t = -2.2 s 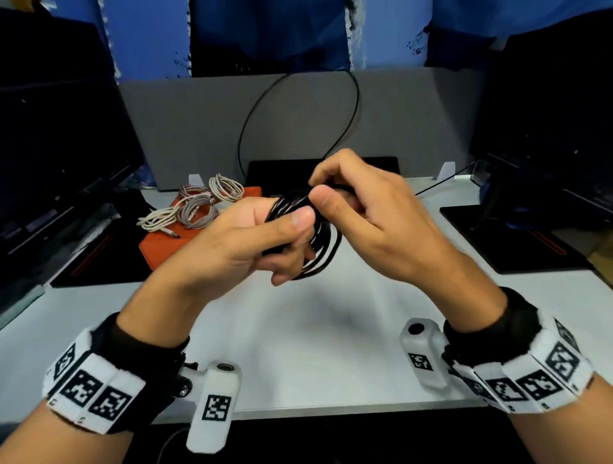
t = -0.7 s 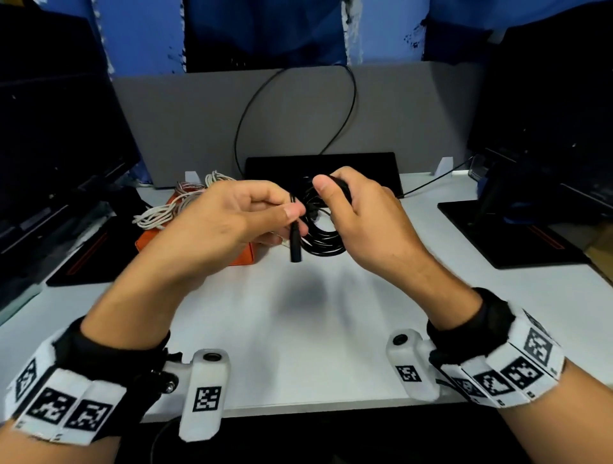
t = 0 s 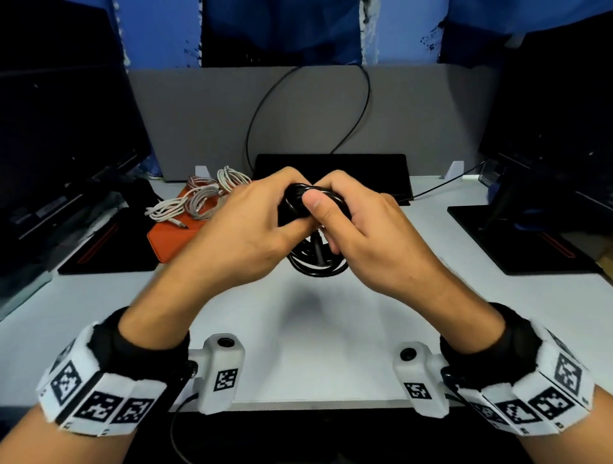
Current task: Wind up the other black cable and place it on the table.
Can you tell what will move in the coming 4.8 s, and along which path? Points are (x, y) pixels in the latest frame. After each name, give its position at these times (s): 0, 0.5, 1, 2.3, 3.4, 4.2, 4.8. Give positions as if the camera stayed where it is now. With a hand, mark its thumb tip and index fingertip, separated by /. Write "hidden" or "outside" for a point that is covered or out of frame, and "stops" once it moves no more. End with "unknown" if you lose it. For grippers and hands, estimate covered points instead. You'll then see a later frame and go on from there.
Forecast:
thick glossy black cable: (314, 232) (328, 232) (320, 234) (321, 212) (308, 205) (324, 188) (330, 179)
left hand: (321, 212)/(313, 204) (332, 211)/(311, 221) (313, 162)/(326, 209) (305, 159)/(297, 201) (285, 153)/(293, 198) (336, 221)/(305, 145) (325, 209)/(309, 131)
right hand: (309, 191)/(311, 211) (319, 183)/(318, 192) (321, 174)/(320, 194) (317, 198)/(301, 208) (344, 183)/(327, 194) (364, 167)/(353, 175) (369, 158)/(362, 164)

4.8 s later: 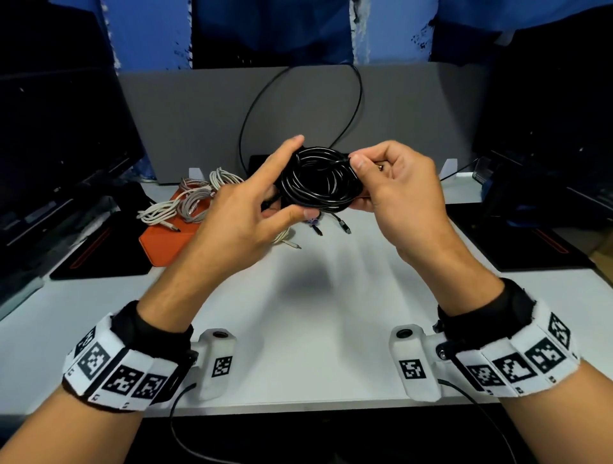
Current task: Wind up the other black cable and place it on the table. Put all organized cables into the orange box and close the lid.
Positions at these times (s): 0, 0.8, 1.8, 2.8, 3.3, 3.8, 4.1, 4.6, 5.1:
thick glossy black cable: (319, 179) (297, 167) (369, 204) (340, 208) (334, 208) (327, 208) stops
orange box drawer: (169, 252) (169, 252) (169, 252) (169, 252) (169, 252) (161, 245) (175, 246) (167, 265) (133, 288)
small thin white cable: hidden hidden hidden hidden (162, 218) (162, 218) (162, 218) (162, 218) (200, 284)
left hand: (315, 210)/(297, 131) (276, 168)/(284, 167) (268, 227)/(265, 235) (259, 235)/(261, 234) (159, 158)/(166, 167) (164, 208)/(158, 220) (187, 200)/(181, 214) (190, 210)/(185, 221) (193, 208)/(184, 222)
right hand: (358, 158)/(351, 163) (344, 162)/(340, 163) (386, 188)/(387, 196) (339, 197)/(351, 201) (279, 218)/(283, 224) (192, 277)/(194, 258) (227, 264)/(214, 250) (206, 301)/(197, 300) (239, 283)/(237, 272)

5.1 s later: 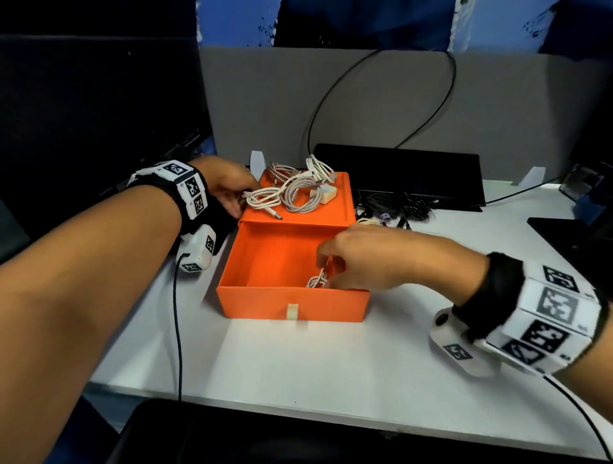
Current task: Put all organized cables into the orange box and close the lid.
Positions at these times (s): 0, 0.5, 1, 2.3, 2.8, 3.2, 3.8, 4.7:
small thin white cable: (318, 280) (319, 297) (262, 251) (262, 238) stops
white USB cable: (263, 198) (263, 198) (263, 198) (247, 205) (318, 228) (274, 237) stops
white network cable: (321, 170) (321, 170) (321, 170) (321, 170) (321, 170) (321, 170) (320, 165) (313, 249)
left hand: (264, 193)/(254, 206) (263, 195)/(253, 205) (263, 196)/(252, 208) (252, 198)/(247, 206) (262, 192)/(245, 208) stops
right hand: (326, 280)/(319, 267) (328, 303)/(329, 297) (267, 260)/(278, 244) (260, 217)/(258, 213) (288, 242)/(280, 241) (278, 204)/(280, 205) (310, 164)/(321, 170) (328, 250)/(326, 257)

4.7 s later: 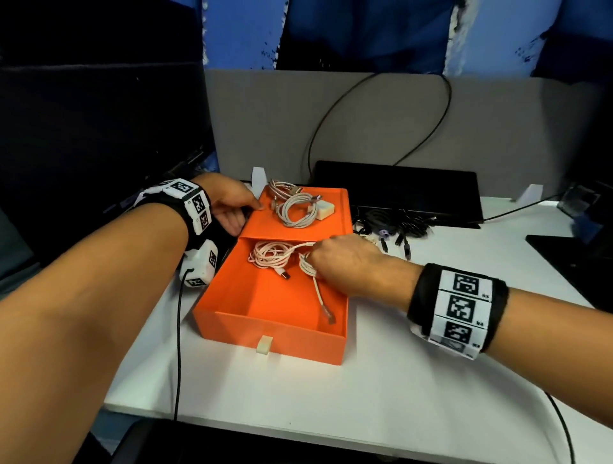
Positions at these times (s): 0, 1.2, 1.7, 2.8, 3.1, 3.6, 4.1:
white network cable: (310, 266) (323, 259) stops
grey cable with white charger: (299, 210) (303, 204) (261, 254) (269, 281) stops
pinkish braided cable: (284, 190) (284, 190) (284, 190) (274, 191) (283, 187) (278, 211) (252, 272)
left hand: (262, 209)/(246, 226) (263, 208)/(249, 227) (262, 210)/(246, 236) (263, 214)/(254, 236) stops
right hand: (326, 267)/(323, 274) (312, 218)/(306, 204) (283, 251)/(283, 253) (272, 207)/(282, 204) (281, 203)/(288, 197) (282, 219)/(293, 221) (263, 251)/(260, 254)

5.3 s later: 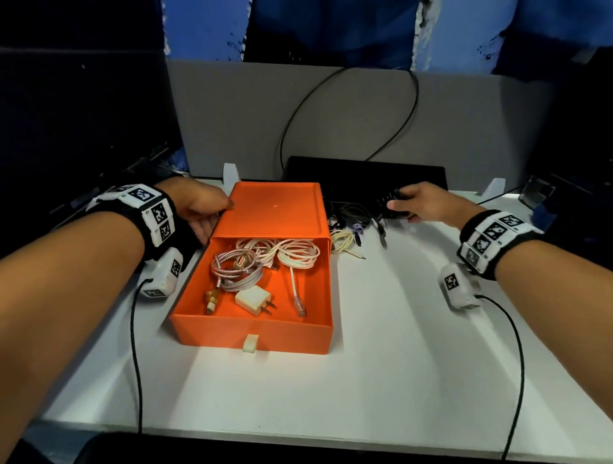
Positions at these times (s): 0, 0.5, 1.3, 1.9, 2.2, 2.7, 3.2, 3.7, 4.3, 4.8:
thick glossy black cable: (390, 205) (305, 223) (296, 300) stops
dark grey audio cable: (353, 215) hidden hidden (361, 215) (379, 185) (217, 297) (225, 299) stops
small thin black cable: (334, 222) (334, 222) (334, 222) (334, 222) (334, 222) (334, 222) (335, 216) (335, 212) (331, 187) (277, 267)
right hand: (388, 207)/(392, 210) (314, 246)/(324, 244) (296, 262)/(303, 270) (365, 225)/(373, 227) (386, 198)/(386, 203) (244, 300)/(233, 297) (265, 276)/(242, 268) (328, 223)/(327, 205) (339, 179)/(332, 173) (266, 244)/(256, 227)

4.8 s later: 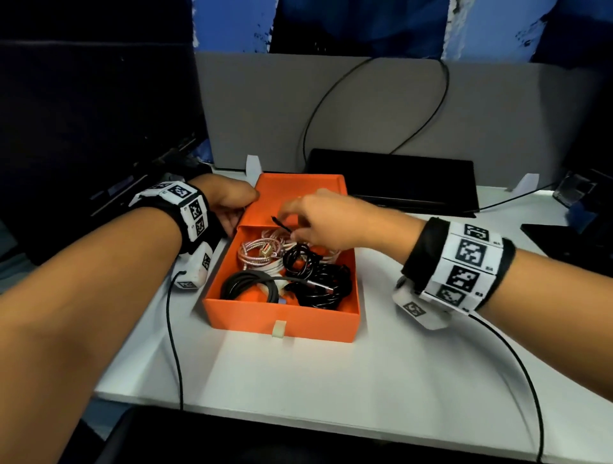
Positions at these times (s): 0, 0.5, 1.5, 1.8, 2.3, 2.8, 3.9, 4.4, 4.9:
orange box drawer: (284, 288) (284, 288) (284, 288) (284, 288) (284, 288) (284, 287) (290, 262) (292, 262) (295, 259)
small cream cable: (366, 235) (366, 235) (366, 235) (370, 233) (305, 240) (303, 252) hidden hidden hidden
right hand: (290, 235)/(280, 218) (303, 257)/(295, 257) (364, 231)/(359, 223) (373, 242)/(383, 238) (309, 250)/(314, 244) (302, 330)/(306, 260) (298, 265)/(299, 256) (331, 288)/(336, 283) (335, 261)/(339, 227)

